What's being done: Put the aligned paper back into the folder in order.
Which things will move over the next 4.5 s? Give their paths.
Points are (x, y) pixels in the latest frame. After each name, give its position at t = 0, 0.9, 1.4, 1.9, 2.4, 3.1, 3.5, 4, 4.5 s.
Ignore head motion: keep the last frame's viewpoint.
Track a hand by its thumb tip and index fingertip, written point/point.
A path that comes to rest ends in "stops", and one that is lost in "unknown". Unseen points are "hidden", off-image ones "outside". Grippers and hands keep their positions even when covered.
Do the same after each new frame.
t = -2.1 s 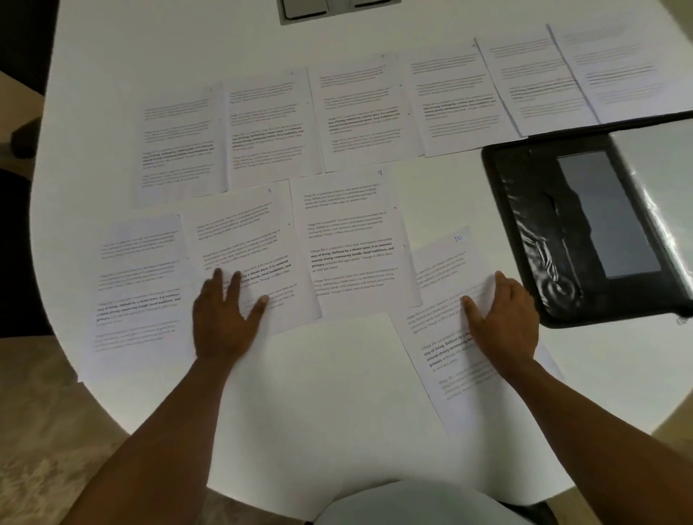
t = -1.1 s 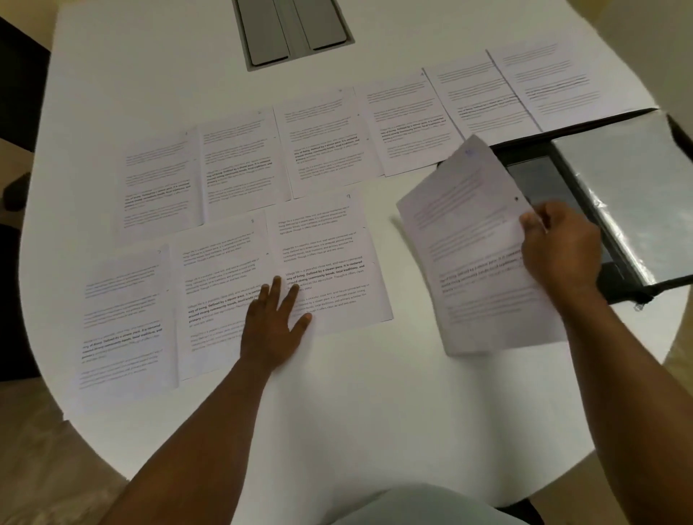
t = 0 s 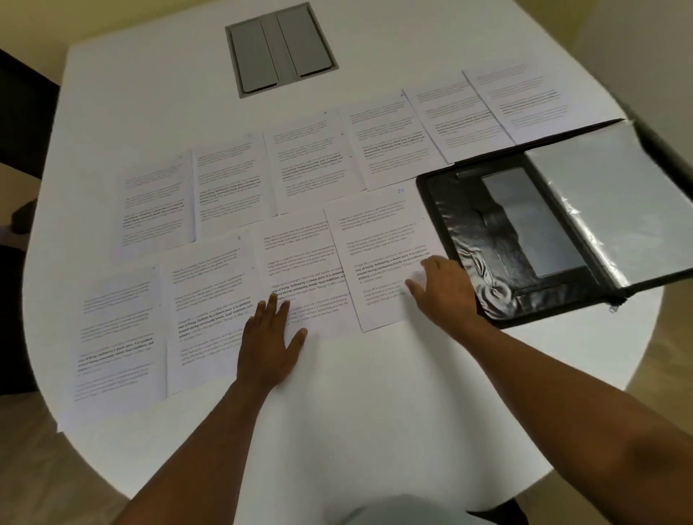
black zip folder with plastic sleeves: (568, 222) (556, 224) (546, 230) (545, 231) (549, 230) (535, 238) (429, 274) (382, 327) (379, 325)
printed sheet numbered 9: (305, 277) (294, 254) stops
left hand: (302, 329)/(281, 299) (485, 303)/(458, 284) (495, 283)/(487, 290) (476, 278)/(457, 287) (486, 267)/(480, 279) (444, 287)/(442, 279) (309, 360)/(306, 346) (257, 424)/(254, 406) (266, 398)/(256, 405)
right hand: (408, 283)/(426, 266) (603, 281)/(619, 274) outside outside outside outside (597, 320)/(586, 300) (552, 327)/(540, 327) (501, 345)/(520, 304)

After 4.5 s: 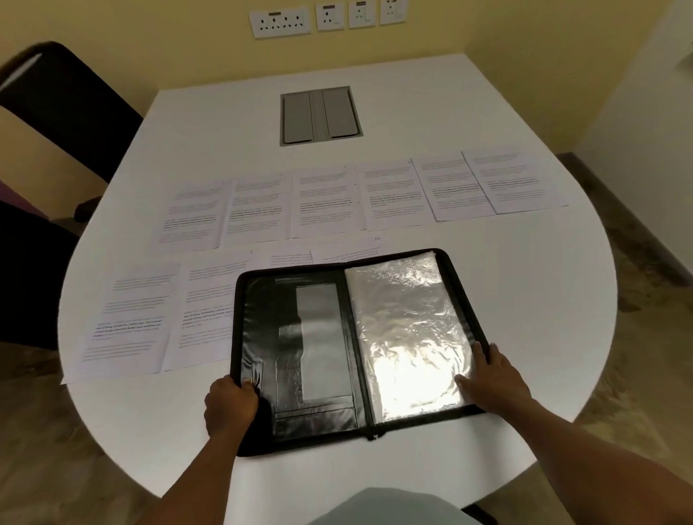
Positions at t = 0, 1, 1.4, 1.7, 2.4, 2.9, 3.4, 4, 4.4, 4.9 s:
black zip folder with plastic sleeves: (358, 349) (379, 344) (363, 370) (360, 384) (356, 373) stops
printed sheet numbered 10: (349, 249) (349, 249) (349, 249) (349, 249) (349, 249) (349, 249) (364, 218) (378, 247) (384, 256) (384, 256)
printed sheet numbered 9: (284, 258) (284, 258) (284, 258) (284, 258) (284, 258) (284, 258) (302, 254) stops
left hand: (245, 383)/(235, 390) (259, 351)/(255, 332) (230, 387)/(225, 368) (247, 398)/(229, 391) (317, 354)/(299, 330) (330, 289)/(317, 269) (334, 277)/(323, 264) (337, 281)/(323, 261) (336, 278)/(321, 259) (331, 327)/(313, 307)
right hand: (456, 374)/(479, 342) (502, 331)/(509, 326) (503, 353)/(500, 340) (476, 366)/(497, 354) (395, 352)/(406, 320) (364, 275)/(368, 257) (366, 273)/(372, 251) (372, 263)/(379, 242) (370, 256)/(377, 238) (359, 325)/(368, 315)

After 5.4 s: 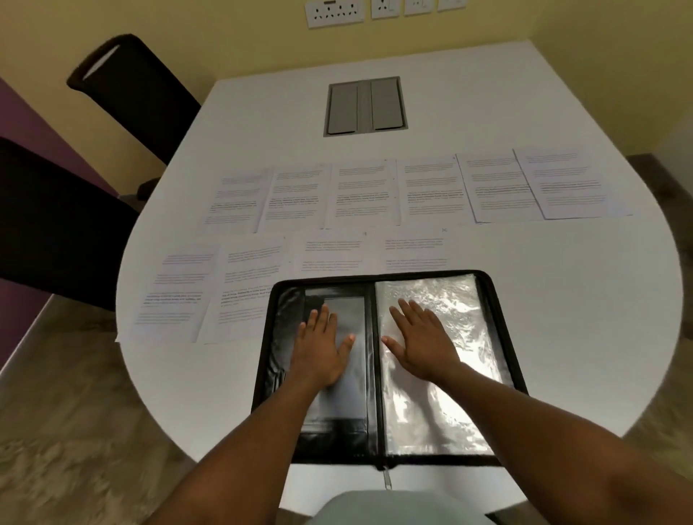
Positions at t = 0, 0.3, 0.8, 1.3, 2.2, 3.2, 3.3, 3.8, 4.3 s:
printed sheet numbered 1: (235, 201) (235, 201) (235, 201) (235, 201) (234, 201) (289, 212) (306, 222) (406, 271) (528, 249)
left hand: (350, 333)/(331, 309) (366, 336)/(343, 312) (349, 319)/(324, 299) (252, 243)/(233, 232) (215, 219)/(189, 222) (247, 229)/(249, 224) (263, 241)/(266, 235) (349, 284)/(354, 275) (414, 306)/(407, 295)
right hand: (386, 336)/(393, 304) (409, 335)/(411, 304) (384, 313)/(384, 289) (271, 237)/(284, 219) (248, 218)/(252, 216) (319, 242)/(321, 241) (338, 255)/(340, 251) (440, 240)/(438, 243) (573, 215)/(577, 214)

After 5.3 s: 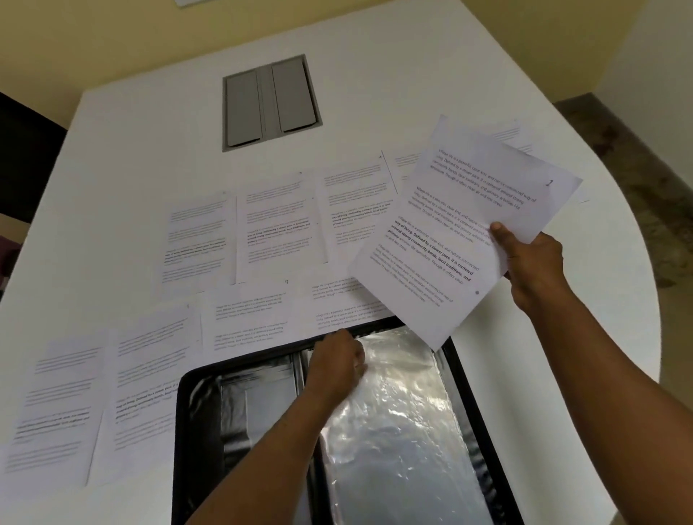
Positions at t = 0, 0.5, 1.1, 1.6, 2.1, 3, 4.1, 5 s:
printed sheet numbered 1: (460, 229) (459, 221) (444, 194) (362, 233) (369, 261) (362, 301) (370, 335) (390, 414)
left hand: (367, 361)/(362, 357) (363, 352)/(363, 354) (352, 345)/(353, 346) (353, 345)/(359, 351) (336, 358)/(344, 358) (340, 350)/(343, 348) (402, 330)/(402, 334) (396, 326)/(395, 332)
right hand: (492, 224)/(503, 220) (489, 219)/(499, 214) (468, 205)/(478, 201) (398, 225)/(402, 221) (398, 239)/(400, 234) (379, 274)/(378, 265) (379, 299)/(379, 292) (394, 324)/(390, 329)

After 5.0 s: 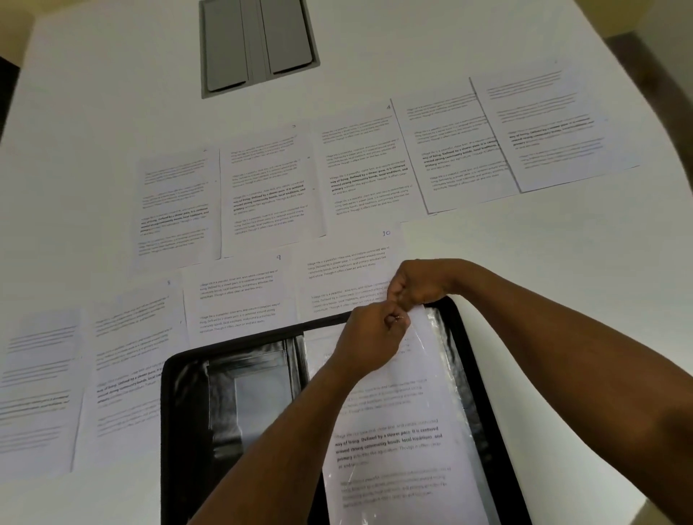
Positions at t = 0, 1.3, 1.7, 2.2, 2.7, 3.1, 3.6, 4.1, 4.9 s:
printed sheet numbered 1: (395, 422) (378, 425) (314, 447) (281, 449) (362, 429) (362, 431) (280, 447) (271, 432) (276, 416)
left hand: (403, 314)/(402, 321) (368, 384)/(352, 388) (254, 439)/(263, 430) (227, 450)/(230, 450) (334, 417)/(344, 410) (332, 417)/(338, 411) (181, 435)/(195, 439) (162, 437)/(153, 423) (146, 264)/(121, 261)
right hand: (401, 310)/(396, 316) (382, 394)/(414, 408) (259, 468)/(246, 449) (210, 487)/(243, 433) (364, 417)/(349, 422) (440, 395)/(439, 390) (387, 440)/(394, 403) (385, 432)/(399, 405) (197, 272)/(207, 245)

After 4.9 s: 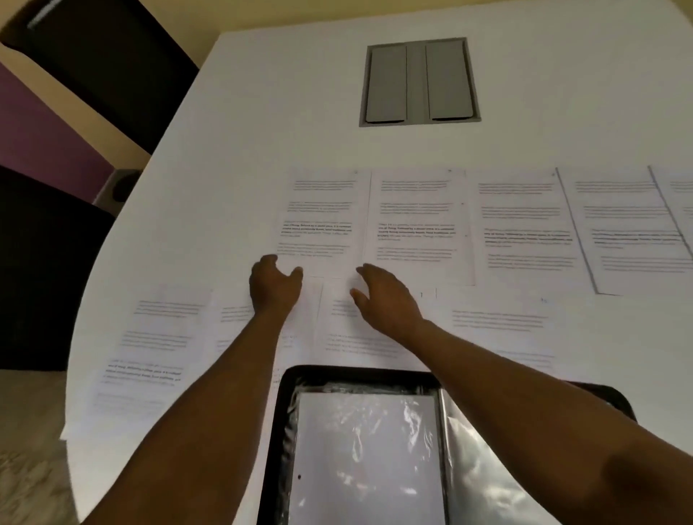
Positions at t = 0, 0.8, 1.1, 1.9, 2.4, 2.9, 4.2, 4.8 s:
printed sheet numbered 2: (319, 223) (314, 219) (311, 220) (348, 257) (540, 436) outside outside (613, 270)
left hand: (301, 267)/(274, 257) (304, 250)/(275, 251) (287, 230)/(280, 224) (298, 298)/(301, 277) (464, 482)/(469, 450) (532, 517)/(505, 476) (512, 417)/(513, 414) (515, 421)/(529, 426)
right hand: (352, 289)/(360, 264) (330, 263)/(335, 236) (330, 265)/(335, 239) (414, 284)/(411, 289) (607, 406)/(588, 395) outside outside (652, 318)/(648, 310)

